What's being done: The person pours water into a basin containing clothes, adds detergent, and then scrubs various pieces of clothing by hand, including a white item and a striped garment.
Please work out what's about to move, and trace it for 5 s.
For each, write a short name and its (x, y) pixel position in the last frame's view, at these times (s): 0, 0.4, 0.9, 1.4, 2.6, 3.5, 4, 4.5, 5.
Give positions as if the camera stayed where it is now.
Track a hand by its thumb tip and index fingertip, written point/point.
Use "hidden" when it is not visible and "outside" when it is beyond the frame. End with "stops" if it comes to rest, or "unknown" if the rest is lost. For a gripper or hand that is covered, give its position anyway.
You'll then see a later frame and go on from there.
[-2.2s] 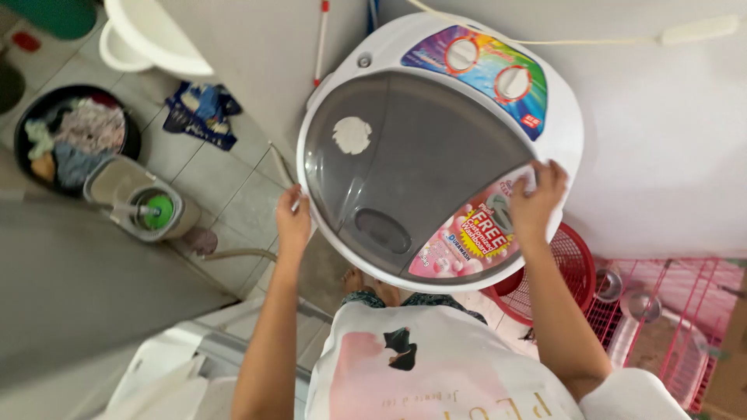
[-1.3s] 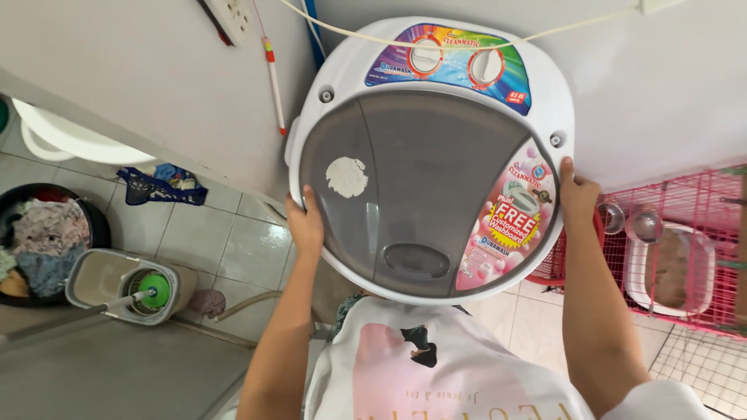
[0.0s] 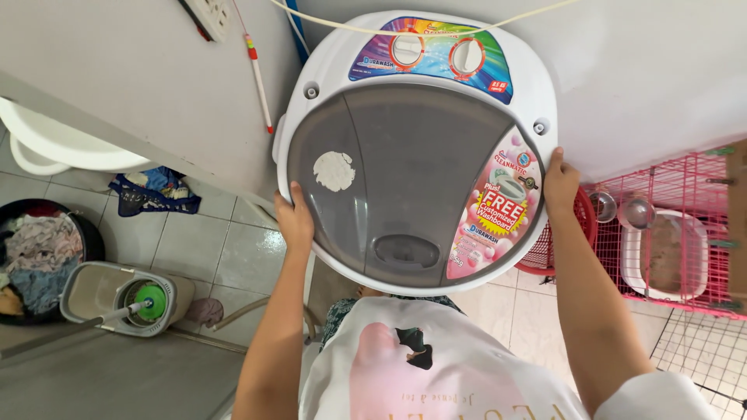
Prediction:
white washing machine with grey lid: (416, 156) (415, 157) (413, 153) (408, 156) (319, 185) hidden hidden hidden hidden
left hand: (294, 183)/(289, 186) (294, 187)/(283, 192) (292, 192)/(286, 194) (295, 198)/(275, 194) (184, 238)/(171, 231) (22, 301)/(9, 304) outside outside outside
right hand: (559, 149)/(545, 174) (557, 151)/(547, 177) (558, 151)/(547, 174) (504, 142)/(510, 129) (209, 223)/(194, 221) outside outside outside outside

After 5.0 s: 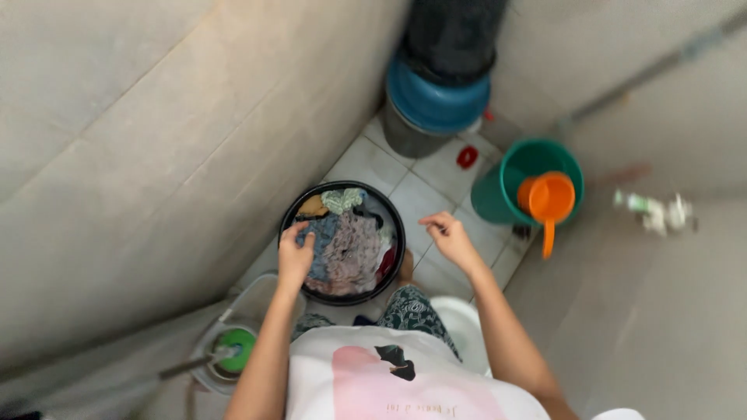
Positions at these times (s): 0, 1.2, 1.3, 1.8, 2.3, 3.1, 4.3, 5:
black plastic bucket: (453, 35) (453, 35) (453, 35) (460, 39) (471, 33) (401, 118) (340, 273) (294, 418)
left hand: (311, 235)/(305, 225) (364, 179)/(359, 173) (366, 175)/(362, 169) (366, 178)/(362, 174) (361, 186)/(356, 182) (337, 214)/(329, 208) (336, 328)/(324, 309) outside
right hand: (431, 225)/(422, 221) (473, 99)/(463, 104) (481, 97)/(468, 103) (490, 86)/(467, 99) (496, 87)/(474, 84) (469, 111)/(462, 136) (370, 275)/(379, 263) outside/(348, 418)

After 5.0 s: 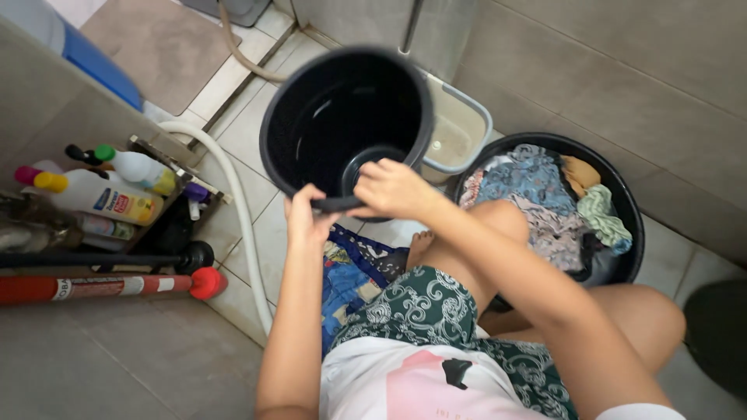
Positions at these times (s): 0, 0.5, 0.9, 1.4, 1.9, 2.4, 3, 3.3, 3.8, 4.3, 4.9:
black plastic bucket: (348, 131) (310, 155) (306, 142) (303, 146) (288, 157) stops
grey and black sock: hidden hidden hidden hidden hidden hidden hidden hidden hidden (576, 197) (562, 217)
left hand: (319, 193)/(304, 179) (312, 200)/(289, 198) (315, 191)/(288, 191) (323, 191)/(309, 194) (453, 170)/(453, 162) (518, 195)/(520, 188) (536, 203)/(542, 184) (535, 203)/(541, 187) (534, 171)/(538, 161) (576, 188)/(574, 179) (537, 225)/(546, 221)
right hand: (350, 211)/(367, 192) (376, 190)/(384, 177) (381, 183)/(389, 176) (422, 151)/(428, 147) (618, 178)/(622, 183) (587, 220)/(590, 210) (545, 205)/(559, 189) (545, 207)/(560, 192) (570, 196)/(578, 187) (596, 207)/(596, 208) (556, 234)/(561, 220)

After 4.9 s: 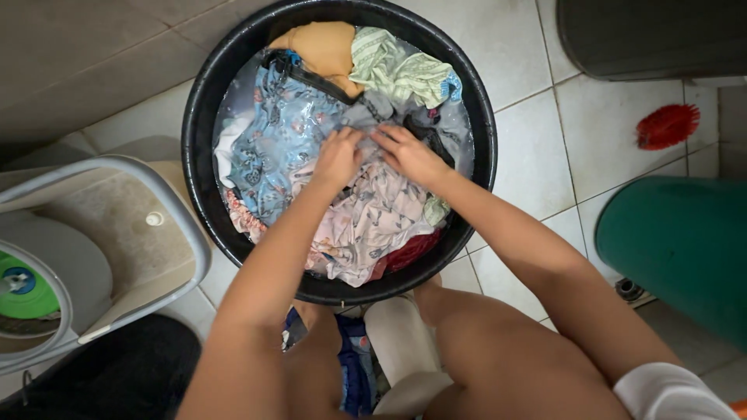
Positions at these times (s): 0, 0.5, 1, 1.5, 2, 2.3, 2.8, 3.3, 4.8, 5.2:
grey and black sock: (371, 119) (383, 118) (385, 118) (378, 123) (397, 93) (378, 120) (371, 135) (376, 126) stops
left hand: (361, 153)/(363, 135) (371, 108)/(366, 102) (361, 111)/(362, 93) (380, 145)/(367, 117) (350, 127)/(348, 120) (309, 117)/(315, 127) (361, 152)/(352, 120) (362, 143)/(354, 126) (356, 130)/(350, 120) (338, 137)/(331, 126)
right hand: (385, 156)/(373, 135) (402, 112)/(399, 107) (389, 108)/(405, 108) (389, 116)/(391, 108) (431, 47)/(437, 46) (446, 61)/(446, 64) (386, 124)/(391, 111) (391, 88)/(399, 84) (376, 97)/(384, 83) (418, 75)/(430, 69)

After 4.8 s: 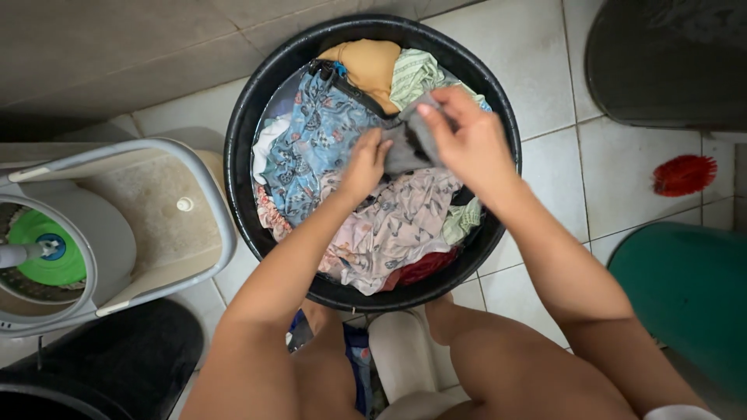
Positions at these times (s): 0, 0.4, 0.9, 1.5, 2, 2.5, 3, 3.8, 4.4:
grey and black sock: (411, 138) (413, 141) (404, 148) (401, 138) (392, 160) (382, 129) (365, 146) (154, 339) outside
left hand: (389, 141)/(384, 131) (372, 145)/(365, 134) (393, 170)/(388, 139) (376, 152)/(397, 126) (375, 167)/(406, 130) (411, 104)/(419, 117) (351, 84)/(354, 123) (127, 328)/(126, 328) (85, 366)/(44, 378)
right hand: (424, 110)/(432, 99) (460, 96)/(470, 91) (421, 139)/(431, 121) (446, 102)/(427, 121) (400, 161)/(368, 170) (364, 177)/(364, 160) (352, 171)/(357, 164) (309, 213)/(297, 192) (316, 206)/(311, 196)

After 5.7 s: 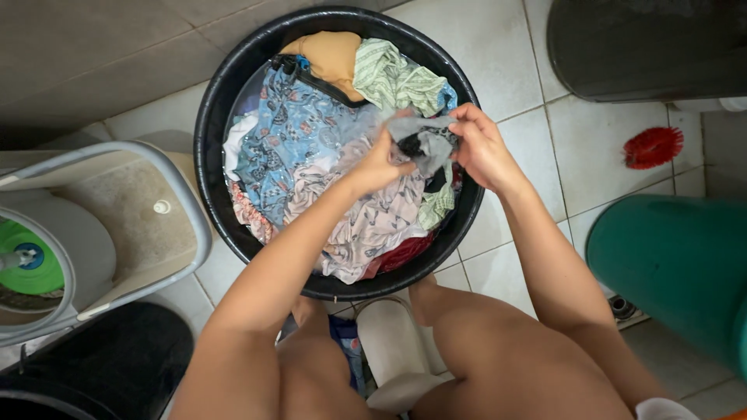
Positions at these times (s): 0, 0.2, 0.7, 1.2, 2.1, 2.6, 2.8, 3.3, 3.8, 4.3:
grey and black sock: (425, 140) (416, 140) (361, 136) (364, 141) (392, 135) (398, 130) (410, 122) (382, 143) (389, 141) (381, 142)
left hand: (413, 165)/(404, 114) (393, 145)/(397, 126) (344, 149)/(340, 137) (350, 148)/(354, 143) (385, 169)/(382, 140) (380, 153)/(375, 126) (370, 155)/(368, 144) (374, 168)/(369, 137) (350, 157)/(344, 154) (350, 171)/(343, 151)
right hand: (453, 126)/(449, 121) (442, 116)/(435, 112) (377, 151)/(367, 128) (380, 152)/(369, 130) (401, 133)/(412, 127) (412, 115)/(416, 110) (447, 103)/(448, 95) (398, 132)/(407, 127) (427, 104)/(431, 107) (417, 104)/(424, 109)

